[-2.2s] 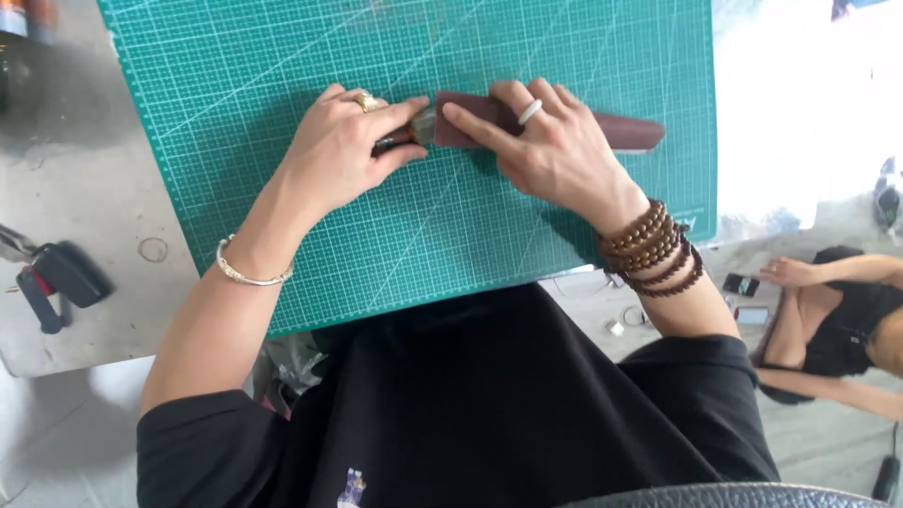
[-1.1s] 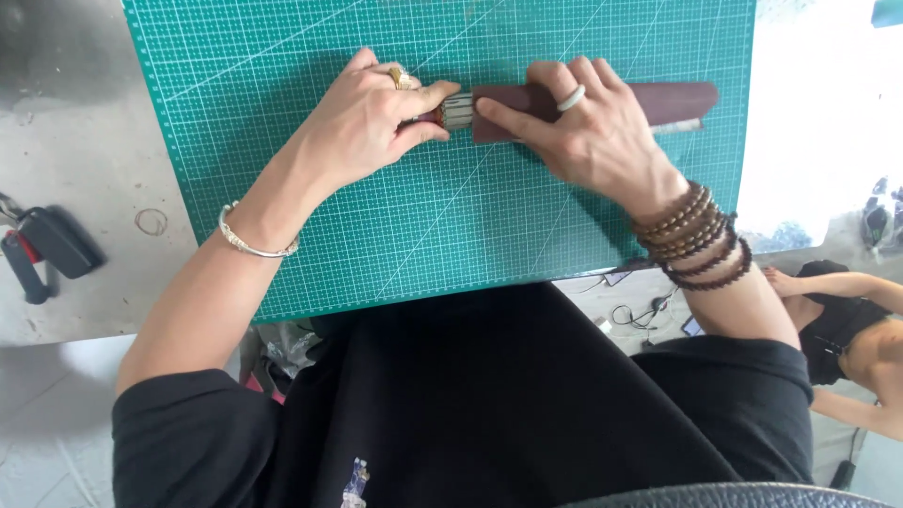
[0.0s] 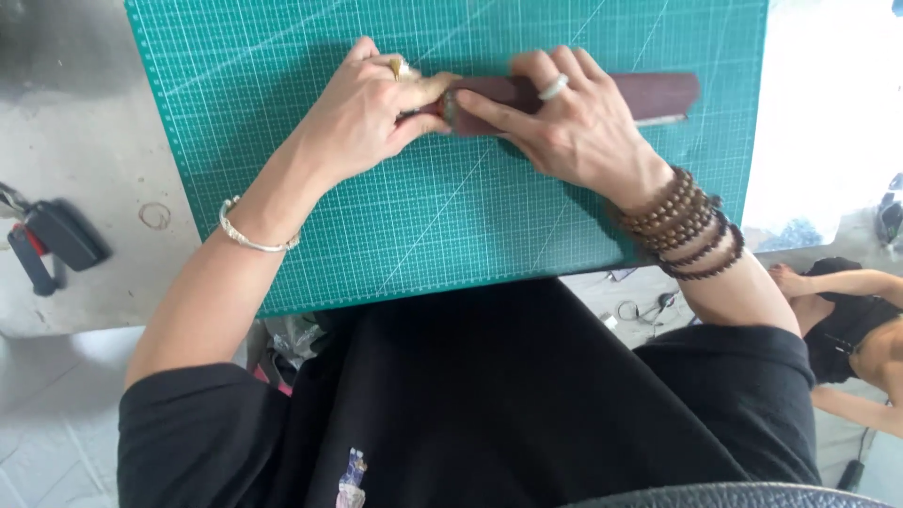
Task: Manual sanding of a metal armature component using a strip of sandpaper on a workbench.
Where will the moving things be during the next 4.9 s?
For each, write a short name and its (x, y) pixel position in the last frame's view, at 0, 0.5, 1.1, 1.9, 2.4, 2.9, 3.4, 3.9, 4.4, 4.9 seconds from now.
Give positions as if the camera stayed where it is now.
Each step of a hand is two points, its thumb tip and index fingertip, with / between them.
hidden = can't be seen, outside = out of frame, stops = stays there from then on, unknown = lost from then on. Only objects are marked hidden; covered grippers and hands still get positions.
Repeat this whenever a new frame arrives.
metal motor armature: (446, 106) (459, 104) (457, 107) (469, 101) (460, 105) (456, 105) (456, 105) (429, 108) (427, 113) (455, 103)
maroon sandpaper strip: (576, 102) (597, 106) (588, 112) (755, 117) (596, 120) (592, 112) (597, 112) (569, 104) (561, 112) (586, 106)
right hand: (491, 120)/(462, 94) (508, 117)/(479, 96) (500, 120)/(467, 98) (697, 54)/outside (529, 114)/(490, 86) (492, 134)/(469, 91) (497, 133)/(473, 94) (481, 132)/(452, 88) (475, 136)/(447, 101) (495, 132)/(472, 98)

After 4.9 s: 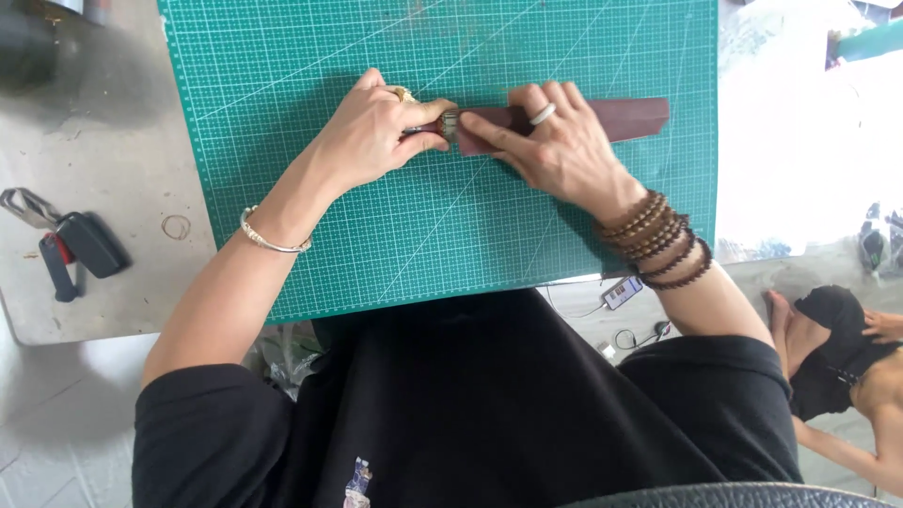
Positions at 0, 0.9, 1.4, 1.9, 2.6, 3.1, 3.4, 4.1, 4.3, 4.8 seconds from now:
metal motor armature: (450, 124) (473, 114) (480, 111) (475, 113) (468, 125) stops
maroon sandpaper strip: (563, 123) outside hidden hidden (641, 147) (592, 128) stops
left hand: (444, 145)/(455, 113) (453, 136)/(468, 90) (461, 138)/(474, 94) (457, 139)/(470, 92) (449, 148)/(462, 104) stops
right hand: (485, 148)/(465, 116) (898, 17)/outside (749, 113)/(759, 77) (747, 116)/(763, 78) (575, 129)/(589, 66) (529, 122)/(499, 108) (524, 120)/(493, 110) stops

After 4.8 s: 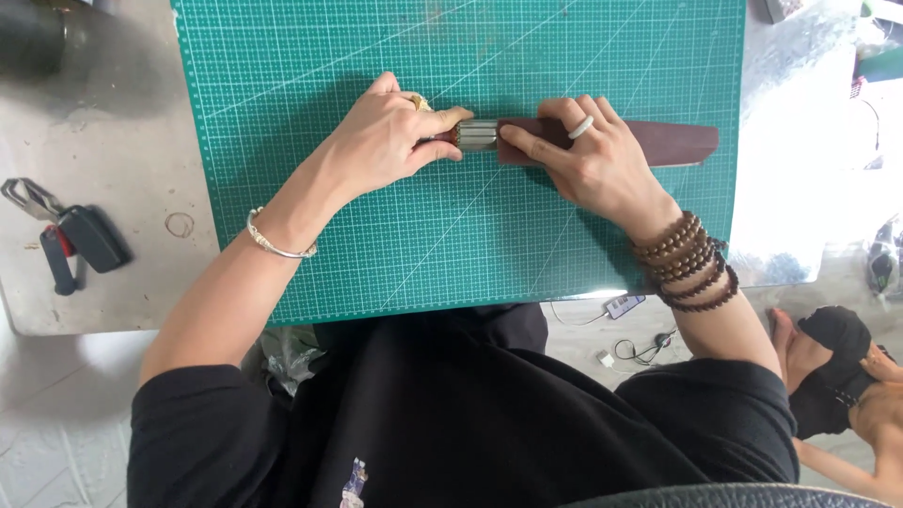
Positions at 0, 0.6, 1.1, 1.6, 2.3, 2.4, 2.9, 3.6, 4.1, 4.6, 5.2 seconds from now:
metal motor armature: (476, 134) (450, 135) (466, 135) (477, 138) (479, 140) (480, 136) (481, 148) stops
maroon sandpaper strip: (608, 143) (568, 128) (581, 132) (604, 147) (603, 114) (631, 114) (550, 184) (538, 178) (537, 181) (530, 175) (544, 165)
left hand: (458, 155)/(470, 114) (460, 154)/(470, 121) (459, 152)/(471, 119) (458, 154)/(470, 117) (462, 164)/(472, 112) (464, 165)/(469, 115) (472, 173)/(469, 123) stops
right hand: (536, 136)/(502, 123) (493, 141)/(465, 126) (505, 145)/(481, 124) (526, 147)/(504, 129) (592, 97)/(589, 64) (624, 69)/(615, 36) (521, 140)/(523, 153) (507, 129)/(541, 160) (509, 125)/(543, 155) (506, 123)/(533, 151) (521, 111)/(563, 148)

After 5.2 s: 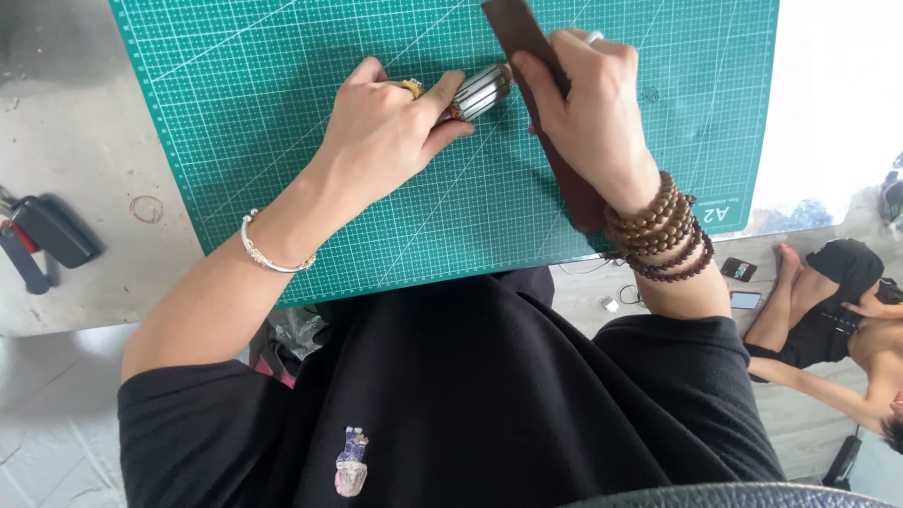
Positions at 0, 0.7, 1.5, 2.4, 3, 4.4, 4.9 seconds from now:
maroon sandpaper strip: (552, 116) (531, 131) (553, 138) (534, 145) (556, 136) (527, 124) (524, 136)
right hand: (523, 51)/(573, 94) (503, 66)/(540, 98) (527, 75)/(553, 105) (505, 76)/(533, 96) (531, 71)/(566, 101) (504, 53)/(535, 79) (501, 70)/(534, 92)

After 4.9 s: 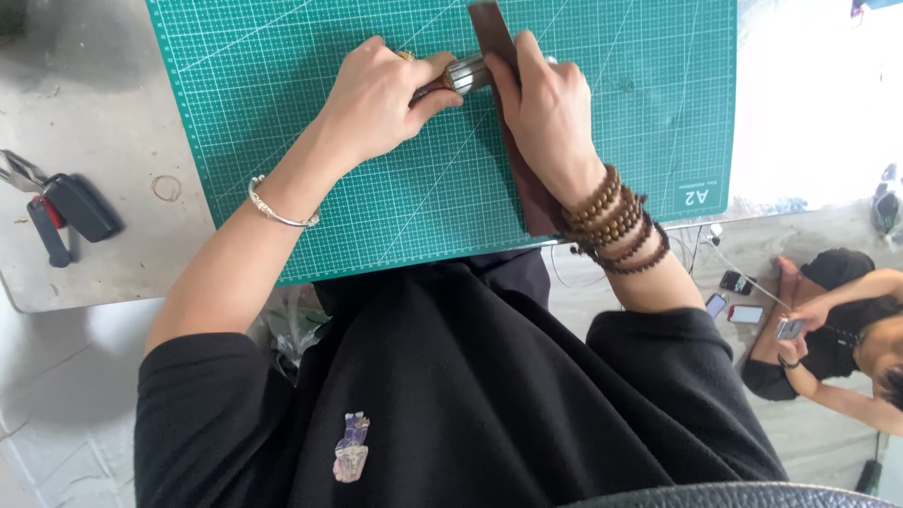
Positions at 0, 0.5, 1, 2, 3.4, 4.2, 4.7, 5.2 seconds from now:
metal motor armature: (466, 75) (470, 81) (466, 80) (459, 78) (452, 84) (434, 89) (454, 82) (458, 76)
maroon sandpaper strip: (515, 120) (555, 82) (553, 87) (510, 108) (489, 119) (478, 124) (490, 123) (505, 112)
right hand: (492, 60)/(522, 79) outside/(569, 33) (532, 34)/(537, 20) (481, 60)/(516, 65) (467, 64)/(499, 73) (460, 62)/(483, 67) (465, 65)/(482, 68) (477, 56)/(484, 45)

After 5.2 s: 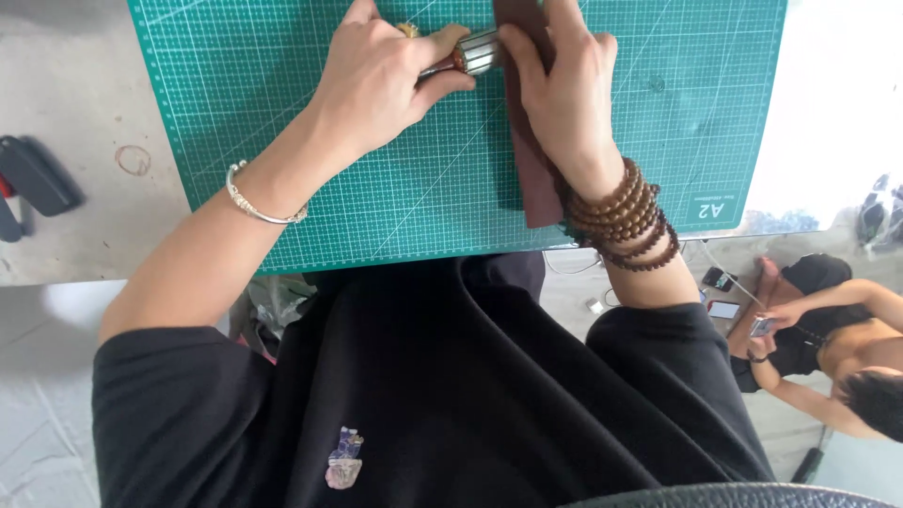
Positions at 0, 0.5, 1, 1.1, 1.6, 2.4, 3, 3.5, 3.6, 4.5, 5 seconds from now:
metal motor armature: (478, 52) (454, 66) (483, 59) (485, 59) (487, 63) (488, 76) stops
maroon sandpaper strip: (529, 102) (498, 120) (556, 86) (563, 78) (573, 64) (609, 44) (614, 85) (608, 93) (607, 89) (609, 89) (636, 77)
left hand: (477, 78)/(465, 35) (474, 76)/(460, 44) (474, 84)/(472, 28) (473, 89)/(473, 29) (475, 88)/(477, 34) (470, 99)/(478, 48) stops
right hand: (504, 33)/(513, 20) (486, 44)/(498, 46) (540, 25)/(558, 21) (545, 22)/(557, 11) (549, 32)/(551, 36) (605, 40)/(594, 18) (559, 53)/(548, 69) (546, 54)/(543, 75) (549, 51)/(544, 78) (544, 50)/(547, 79) (562, 50)/(573, 19)

